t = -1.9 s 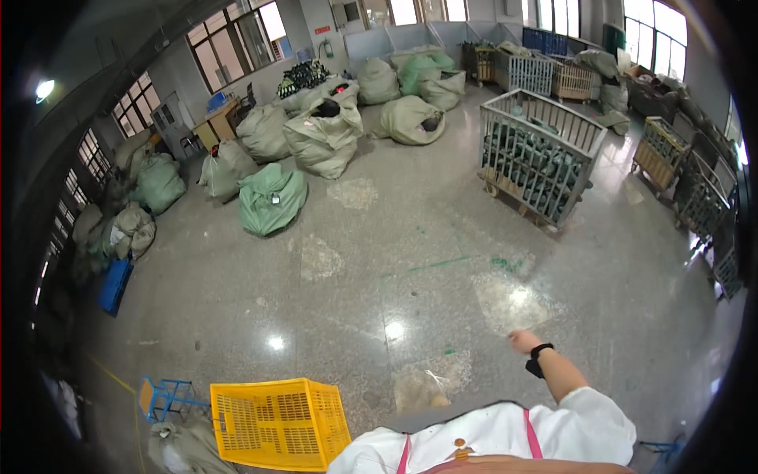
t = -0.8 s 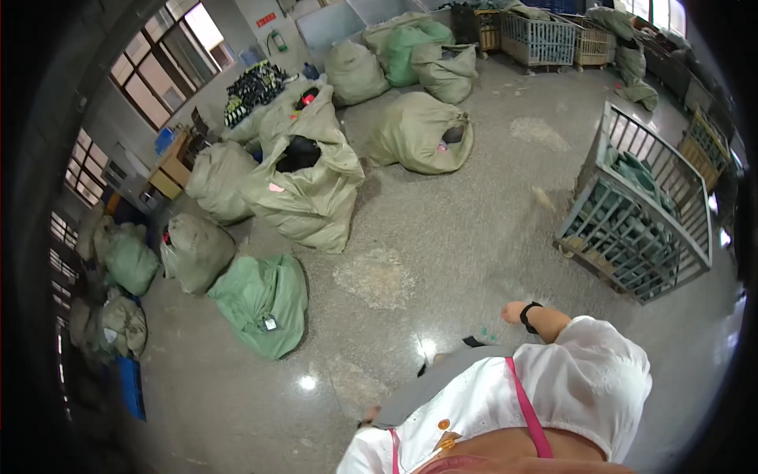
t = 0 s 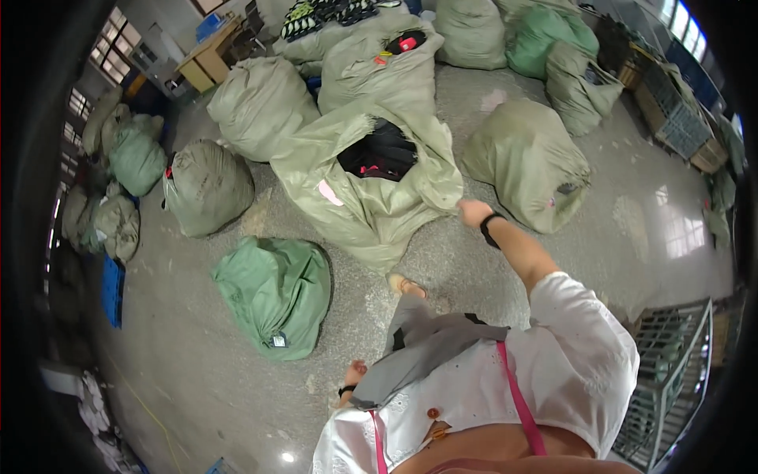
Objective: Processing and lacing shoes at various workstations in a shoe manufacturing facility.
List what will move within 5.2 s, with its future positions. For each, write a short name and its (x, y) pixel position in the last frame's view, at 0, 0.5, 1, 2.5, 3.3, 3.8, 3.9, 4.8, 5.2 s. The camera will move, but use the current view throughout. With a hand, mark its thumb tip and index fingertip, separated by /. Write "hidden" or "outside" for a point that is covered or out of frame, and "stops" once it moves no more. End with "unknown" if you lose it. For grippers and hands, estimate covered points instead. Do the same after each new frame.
bundle of black and red shoe uppers: (379, 154) (374, 160) (332, 72) outside (469, 431) (420, 313) (418, 298) (392, 213) (422, 241)
white tie string: hidden hidden (346, 84) outside (453, 444) (396, 338) (387, 320) (362, 226) (397, 225)
left hand: (365, 364)/(365, 359) (350, 316)/(348, 314) (391, 284)/(385, 281) outside (498, 440)/(505, 438) (431, 344)/(440, 354) (420, 332)/(426, 343) (376, 225)/(383, 229) (410, 243)/(412, 249)
right hand: (463, 216)/(461, 207) (391, 166)/(392, 162) (309, 31)/(302, 25) outside (427, 444)/(416, 438) (368, 334)/(384, 329) (344, 310)/(362, 305) (350, 172)/(334, 160) (373, 197)/(387, 199)

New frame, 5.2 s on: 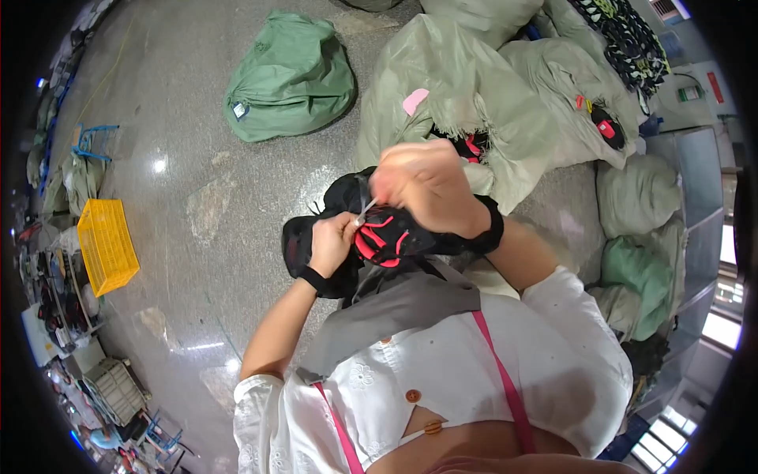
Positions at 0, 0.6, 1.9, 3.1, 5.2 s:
bundle of black and red shoe uppers: (367, 235) (339, 239) (271, 281) (203, 333) outside
bundle of black and red shoe uppers: (464, 145) (461, 142) outside (72, 221) outside
white tie string: (366, 211) (301, 229) (240, 306) (204, 344) outside
left hand: (363, 221)/(358, 224) (317, 265)/(319, 280) (250, 319)/(257, 325) (203, 334)/(204, 330) outside
right hand: (367, 191)/(374, 207) (456, 157)/(457, 158) unknown

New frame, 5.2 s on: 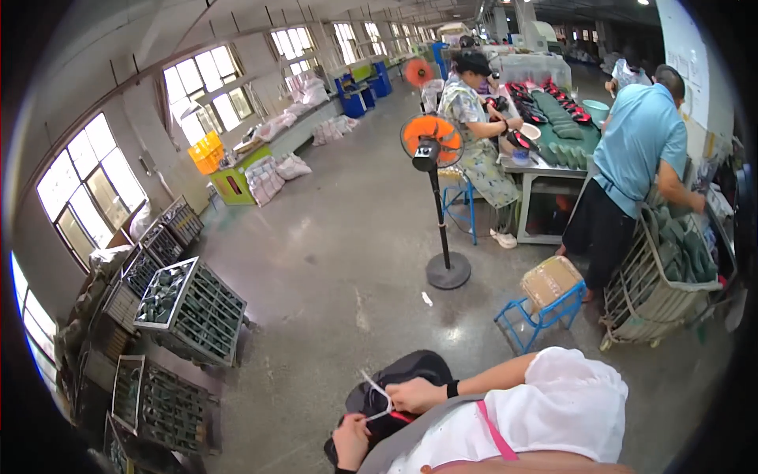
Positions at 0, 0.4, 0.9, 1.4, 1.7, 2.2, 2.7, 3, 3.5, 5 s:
bundle of black and red shoe uppers: (361, 424) (303, 335) (282, 258) (318, 182) (333, 146) (390, 75) (445, 77) (454, 88) (456, 80) (456, 80)
bundle of black and red shoe uppers: (415, 377) (365, 284) (323, 228) (352, 166) (365, 127) (410, 66) (453, 74) (460, 80) stops
stack of black uppers with red tongues: hidden hidden hidden (491, 95) (491, 95) (491, 95) (491, 95) (491, 95) (492, 95) (505, 72)
white tie string: (379, 397) (269, 307) (285, 216) (298, 167) (315, 123) (368, 57) (459, 58) (462, 79) (454, 81) (454, 77)
left hand: (364, 422)/(362, 420) (258, 338)/(267, 338) (262, 237)/(267, 240) (300, 171)/(302, 172) (314, 132)/(316, 133) (368, 60)/(371, 61) (452, 68)/(452, 70) (456, 86)/(458, 87) (487, 86)/(495, 85) (494, 68)/(497, 67)
right hand: (398, 410)/(402, 406) (360, 286)/(364, 286) (323, 229)/(328, 229) (352, 168)/(355, 169) (365, 125)/(368, 125) (415, 61)/(416, 60) (454, 71)/(454, 72) (456, 84)/(455, 83) (448, 87)/(448, 87) (448, 80)/(448, 80)

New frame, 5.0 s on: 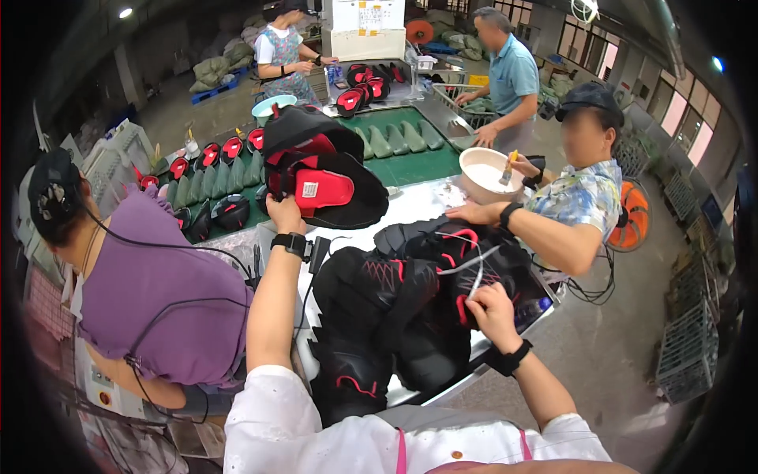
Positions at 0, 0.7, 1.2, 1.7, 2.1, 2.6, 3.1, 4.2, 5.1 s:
stack of black uppers with red tongues: (317, 168) (316, 272) (440, 265) (615, 340) (657, 325) (666, 284) (648, 204) (594, 129) (538, 90)
white tie string: (476, 268) (574, 343) (551, 472) (640, 411) hidden hidden hidden hidden hidden
left hand: (290, 192)/(279, 186) (342, 319)/(337, 301) (438, 297)/(447, 290) (608, 335)/(608, 318) (640, 329)/(641, 304) (661, 285)/(656, 267) (642, 216)/(632, 205) (586, 137)/(582, 132) (536, 95)/(531, 91)
right hand: (470, 302)/(473, 301) (645, 394)/(635, 399) unknown

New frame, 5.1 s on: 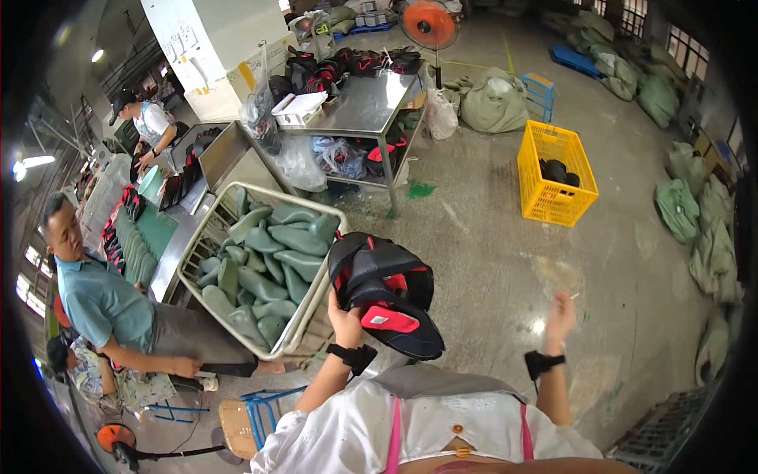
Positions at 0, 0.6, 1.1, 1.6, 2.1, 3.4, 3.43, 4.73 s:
stack of black uppers with red tongues: (385, 292) (431, 164) (429, 114) (337, 59) (281, 76) stops
white tie string: hidden hidden hidden hidden hidden (423, 49) (426, 49) (415, 78)
left hand: (360, 304)/(345, 282) (412, 173)/(393, 155) (419, 117)/(404, 108) (335, 57)/(328, 54) (292, 70)/(288, 80) (413, 36)/(417, 39) (417, 35)/(420, 38) (409, 80)/(411, 84)
right hand: (555, 309)/(559, 297) (456, 160)/(470, 143) (447, 105)/(444, 104) (433, 58)/(431, 62) (444, 63)/(443, 65) (441, 66)/(443, 70) (440, 73)/(443, 78) (424, 74)/(423, 74)

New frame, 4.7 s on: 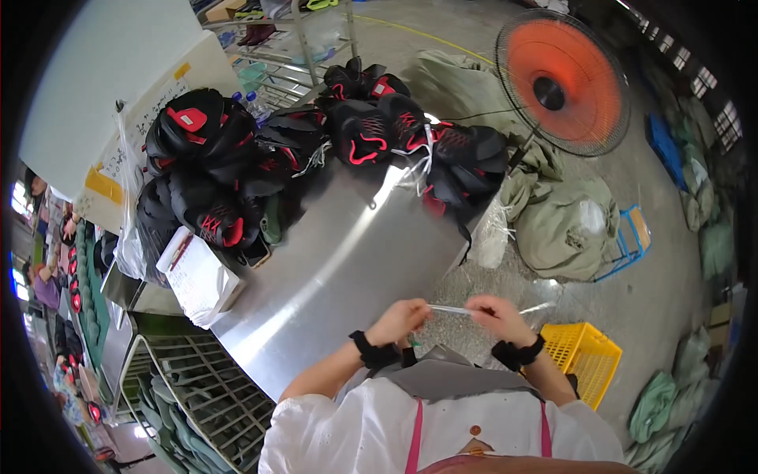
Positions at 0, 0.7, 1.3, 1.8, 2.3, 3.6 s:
white tie string: (448, 309) (389, 276) (390, 300) (334, 341) (358, 316) hidden
white knotted string: (316, 156) (316, 156) (316, 156) (321, 156) (366, 251) hidden
left hand: (430, 315)/(429, 325) (383, 281)/(386, 260) (366, 307)/(365, 306) (343, 359)/(346, 369) (382, 333)/(376, 336) (484, 270)/(476, 255)
right hand: (475, 312)/(473, 308) (391, 282)/(390, 275) (386, 281)/(387, 280) (329, 189)/(323, 175) (392, 278)/(383, 275) (534, 271)/(535, 265)

